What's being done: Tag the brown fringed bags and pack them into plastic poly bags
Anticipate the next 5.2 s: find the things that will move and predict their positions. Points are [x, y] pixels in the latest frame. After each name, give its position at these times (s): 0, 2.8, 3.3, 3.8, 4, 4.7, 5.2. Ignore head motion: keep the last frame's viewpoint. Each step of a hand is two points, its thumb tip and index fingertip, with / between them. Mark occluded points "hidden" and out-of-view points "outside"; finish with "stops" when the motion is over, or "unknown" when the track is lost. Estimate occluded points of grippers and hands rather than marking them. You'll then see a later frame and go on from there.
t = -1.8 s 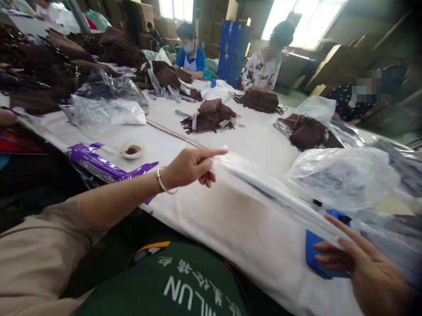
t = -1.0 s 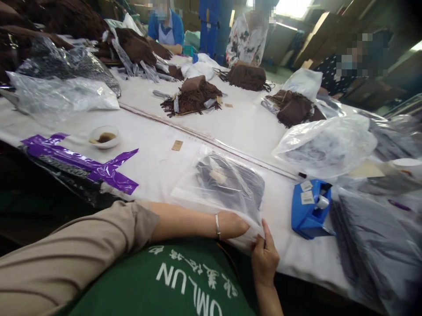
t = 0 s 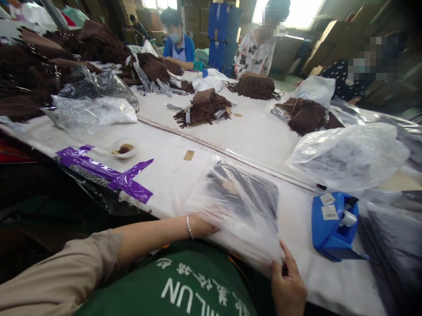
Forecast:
clear poly bag with folded grey fabric: [241, 200] [251, 198] [245, 201] [244, 201] [244, 199] [244, 203] [242, 196]
left hand: [220, 229]/[222, 229] [230, 204]/[239, 201] [190, 212]/[211, 213] [187, 214]/[213, 214] [187, 214]/[212, 214] [193, 224]/[207, 207] [202, 193]/[201, 197]

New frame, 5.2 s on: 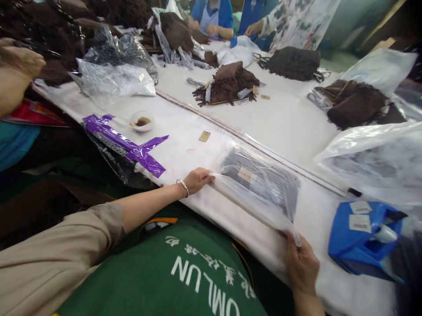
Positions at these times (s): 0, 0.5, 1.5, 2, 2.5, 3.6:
clear poly bag with folded grey fabric: [257, 186] [254, 198] [252, 195] [251, 193] [248, 195] [245, 198]
piece of clear tape: hidden hidden [393, 271] [396, 266] [326, 245] [218, 177]
left hand: [215, 176]/[212, 180] [232, 177]/[236, 167] [246, 193]/[243, 193] [245, 194]/[243, 193] [246, 195]/[241, 192] [221, 176]/[215, 175]
right hand: [290, 240]/[291, 232] [283, 229]/[281, 231] [404, 280]/[394, 273] [411, 274]/outside [330, 249]/[368, 240] [220, 179]/[228, 186]

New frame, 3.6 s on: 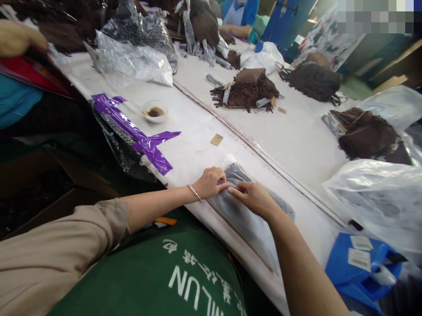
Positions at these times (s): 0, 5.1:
right hand: [231, 190]/[238, 198] outside

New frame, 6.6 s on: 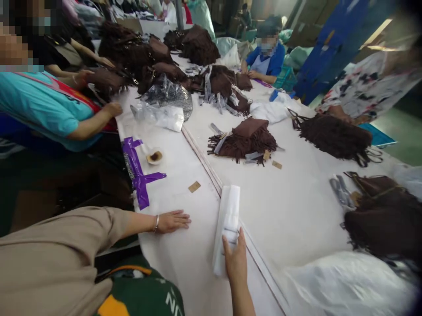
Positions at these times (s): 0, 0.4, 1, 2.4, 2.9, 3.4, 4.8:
stack of white printed poly bags: [228, 228] [211, 243] [184, 267] [172, 270] [171, 272] [176, 270] [182, 306]

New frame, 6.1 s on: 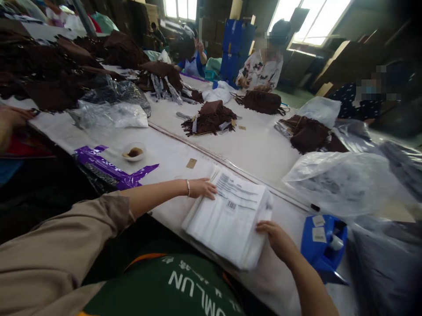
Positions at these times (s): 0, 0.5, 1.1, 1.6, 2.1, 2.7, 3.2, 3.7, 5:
stack of white printed poly bags: [229, 216] [235, 209] [239, 209] [239, 207] [237, 208] [236, 213] [230, 213] [228, 217] [247, 161]
left hand: [205, 193]/[214, 200] [234, 203]/[236, 191] [232, 196]/[235, 187] [229, 196]/[235, 188] [228, 196]/[232, 187] [229, 195]/[232, 185] [213, 186]/[211, 174] [218, 182]/[212, 171] [254, 168]/[262, 170]
right hand: [266, 230]/[258, 228] [241, 205]/[245, 195] [238, 203]/[247, 193] [238, 203]/[247, 193] [238, 203]/[247, 194] [243, 209]/[252, 199] [254, 214]/[265, 207] [261, 205]/[264, 207] [247, 135]/[247, 138]

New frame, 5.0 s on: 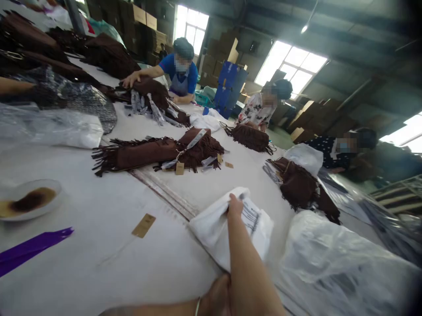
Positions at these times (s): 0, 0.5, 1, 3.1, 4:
stack of white printed poly bags: [231, 228] [224, 219] [233, 224] [232, 206] [232, 206]
brown fringed bag: [199, 143] [199, 143] [199, 143] [205, 145] [227, 181]
right hand: [235, 189]/[234, 191] [229, 201]/[232, 194] [229, 234]/[231, 221] [197, 213]/[204, 200] [198, 215]/[205, 201]

